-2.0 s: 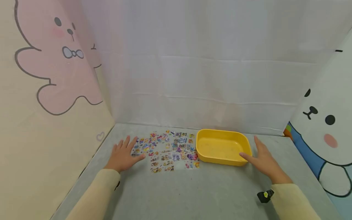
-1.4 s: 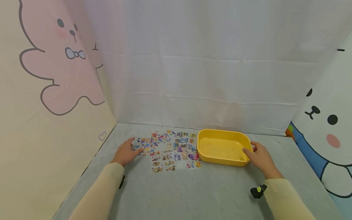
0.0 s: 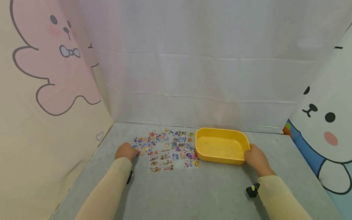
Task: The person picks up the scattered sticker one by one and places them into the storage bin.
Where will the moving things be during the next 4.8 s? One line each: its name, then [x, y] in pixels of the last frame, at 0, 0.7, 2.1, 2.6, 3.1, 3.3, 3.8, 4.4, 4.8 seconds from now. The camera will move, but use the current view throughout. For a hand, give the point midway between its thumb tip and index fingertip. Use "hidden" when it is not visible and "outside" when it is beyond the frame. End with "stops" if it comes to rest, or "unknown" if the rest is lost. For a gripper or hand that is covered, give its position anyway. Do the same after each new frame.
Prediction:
clear sticker sheet with blue and orange characters: [143, 146] [144, 145] [156, 140] [171, 140] [185, 141] [192, 142] [202, 139] [217, 140] [218, 143]
left hand: [134, 154] [133, 153] [145, 147] [159, 147] [174, 146] [180, 145] [192, 142] [207, 143] [209, 145]

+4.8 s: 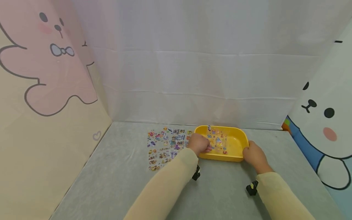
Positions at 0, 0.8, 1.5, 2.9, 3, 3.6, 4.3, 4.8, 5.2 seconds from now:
clear sticker sheet with blue and orange characters: [217, 141] [222, 146] stops
left hand: [208, 143] [198, 141] [186, 143] [153, 150] [153, 151] [152, 155] [152, 157] [152, 154] [153, 153]

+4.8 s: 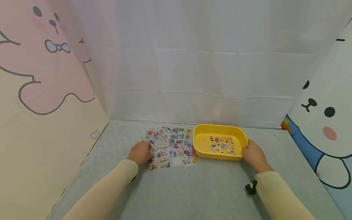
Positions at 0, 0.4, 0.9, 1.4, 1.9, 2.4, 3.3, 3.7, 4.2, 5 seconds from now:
clear sticker sheet with brown characters: [159, 159] [158, 159] [158, 161] [159, 161] [156, 153] [163, 151] [190, 146] [199, 145] [209, 138] [216, 141]
left hand: [151, 154] [152, 152] [150, 155] [151, 154] [148, 148] [153, 144] [177, 142] [188, 138] [197, 130] [207, 133]

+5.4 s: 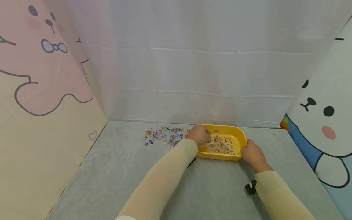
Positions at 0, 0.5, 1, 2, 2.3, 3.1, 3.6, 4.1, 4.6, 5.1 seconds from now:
clear sticker sheet with pink and purple characters: [184, 155] [184, 155] [184, 155] [184, 155] [182, 155] [182, 153] [182, 151] [182, 151] [182, 151] [180, 146]
left hand: [208, 137] [201, 125] [183, 127] [174, 148] [174, 150] [173, 150] [173, 147] [173, 149] [175, 145] [172, 140]

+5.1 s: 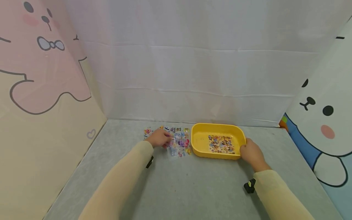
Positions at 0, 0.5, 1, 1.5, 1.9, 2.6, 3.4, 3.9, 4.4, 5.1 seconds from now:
clear sticker sheet with pink and purple characters: [179, 145] [178, 133] [180, 124] [190, 122] [203, 128] [217, 137] [218, 143] stops
left hand: [171, 139] [168, 131] [170, 124] [180, 125] [193, 128] [206, 136] [200, 127] [188, 126] [177, 126] [169, 130]

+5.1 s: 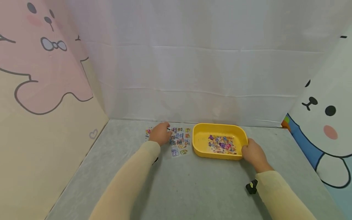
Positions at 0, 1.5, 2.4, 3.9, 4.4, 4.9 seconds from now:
left hand: [170, 130] [174, 134] [174, 136] [173, 133] [169, 134] [167, 129]

